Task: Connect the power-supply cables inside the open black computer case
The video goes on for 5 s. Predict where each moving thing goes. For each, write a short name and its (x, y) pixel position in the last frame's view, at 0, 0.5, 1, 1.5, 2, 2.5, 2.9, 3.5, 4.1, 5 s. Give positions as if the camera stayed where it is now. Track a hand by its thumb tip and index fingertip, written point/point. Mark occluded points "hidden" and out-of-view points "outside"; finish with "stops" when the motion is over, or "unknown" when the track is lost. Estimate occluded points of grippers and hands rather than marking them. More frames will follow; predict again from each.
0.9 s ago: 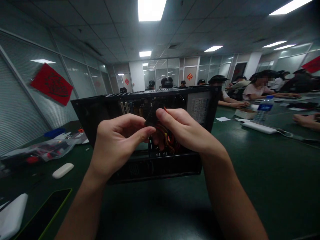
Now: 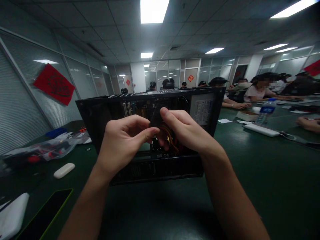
black power connector with multicolored cables: (157, 117) (159, 116) (158, 131) (158, 130) (157, 129) (158, 130) stops
left hand: (161, 130)/(154, 132) (162, 131)/(155, 128) (161, 148)/(161, 121) (164, 143)/(159, 119) (163, 142)/(156, 119) (165, 145)/(159, 121) (163, 143)/(159, 121) (164, 142)/(160, 121) (164, 141)/(160, 122) (164, 142)/(160, 124)
right hand: (160, 109)/(160, 139) (152, 123)/(160, 138) (154, 147)/(161, 154) (162, 134)/(158, 138) (166, 133)/(163, 121) (166, 138)/(162, 122) (166, 141)/(163, 122) (167, 142)/(164, 123) (166, 143)/(165, 123) (164, 143)/(166, 128)

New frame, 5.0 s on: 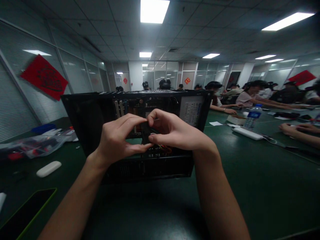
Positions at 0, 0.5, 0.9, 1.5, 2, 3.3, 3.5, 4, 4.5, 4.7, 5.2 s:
black power connector with multicolored cables: (146, 132) (149, 134) (148, 134) (147, 130) (143, 125) (147, 132) (148, 133) (149, 134) stops
left hand: (151, 142)/(148, 124) (154, 147)/(150, 126) (155, 148)/(148, 126) (150, 140)/(146, 121) (145, 135)/(141, 120) (141, 136)/(141, 133) (142, 137)/(143, 136) (143, 138)/(144, 139) stops
right hand: (148, 143)/(152, 128) (155, 140)/(159, 129) (153, 143)/(158, 132) (148, 129)/(151, 129) (160, 129)/(145, 124) (157, 138)/(155, 138) (157, 138)/(153, 138) (155, 141)/(153, 139) stops

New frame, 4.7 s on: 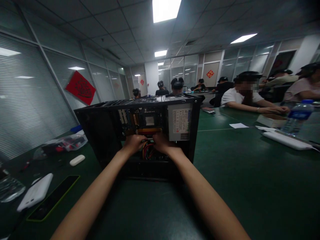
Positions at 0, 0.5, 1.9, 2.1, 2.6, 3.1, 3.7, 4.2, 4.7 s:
left hand: (145, 142)/(148, 140) (145, 142)/(147, 140) (146, 141)/(147, 140) (147, 140)/(149, 139) (148, 140)/(149, 139) (148, 140)/(149, 139) (147, 140)/(149, 140) (139, 151)/(135, 155) (137, 163)/(128, 159)
right hand: (155, 144)/(154, 142) (154, 143)/(153, 141) (152, 141)/(151, 140) (151, 141)/(152, 139) (156, 141)/(156, 139) (157, 141)/(157, 142) (158, 141)/(158, 141) (153, 150)/(159, 153) (156, 163)/(166, 162)

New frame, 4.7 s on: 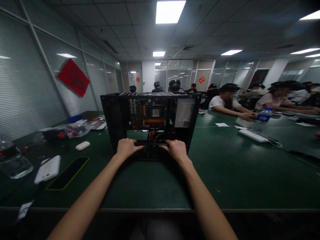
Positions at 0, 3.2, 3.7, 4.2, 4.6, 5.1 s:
open black computer case: (151, 127) (201, 124) (201, 127) (198, 126) (192, 125) (176, 124)
left hand: (144, 146)/(135, 144) (204, 141)/(205, 142) unknown
right hand: (160, 146)/(168, 146) (194, 134)/(194, 130) (206, 124)/(205, 126) (210, 131)/(203, 136) (198, 134)/(193, 136) (175, 135)/(173, 140)

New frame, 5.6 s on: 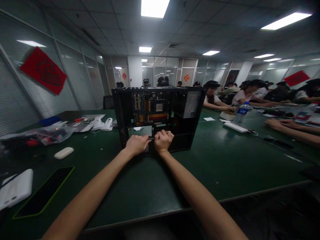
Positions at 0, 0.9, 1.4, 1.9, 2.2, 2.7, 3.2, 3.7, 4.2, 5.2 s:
left hand: (150, 141)/(146, 139) (145, 142)/(140, 142) stops
right hand: (158, 133)/(157, 137) (151, 134)/(152, 140) (152, 134)/(152, 140) (152, 134)/(152, 140) (152, 134)/(152, 140) (152, 135)/(152, 140) (152, 134)/(152, 140) (152, 135)/(152, 140) (152, 135)/(152, 140) (160, 132)/(156, 133)

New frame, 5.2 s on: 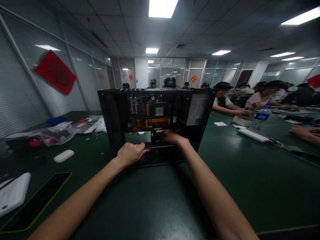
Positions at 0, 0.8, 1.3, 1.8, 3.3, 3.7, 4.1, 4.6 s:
black power connector with multicolored cables: hidden hidden (154, 126) (149, 125) (159, 122) (159, 117) (158, 118) (153, 122)
left hand: (147, 151)/(140, 150) (147, 149)/(138, 150) (155, 127)/(152, 124) (155, 130)/(155, 128) (161, 137)/(163, 114) (164, 129)/(163, 108) (161, 130)/(162, 110) (157, 134)/(159, 114)
right hand: (164, 138)/(160, 139) (155, 142)/(155, 143) (162, 108)/(158, 111) (174, 104)/(170, 109) (160, 123)/(161, 126) (163, 117)/(164, 122) (159, 118)/(160, 125) (155, 122)/(157, 130)

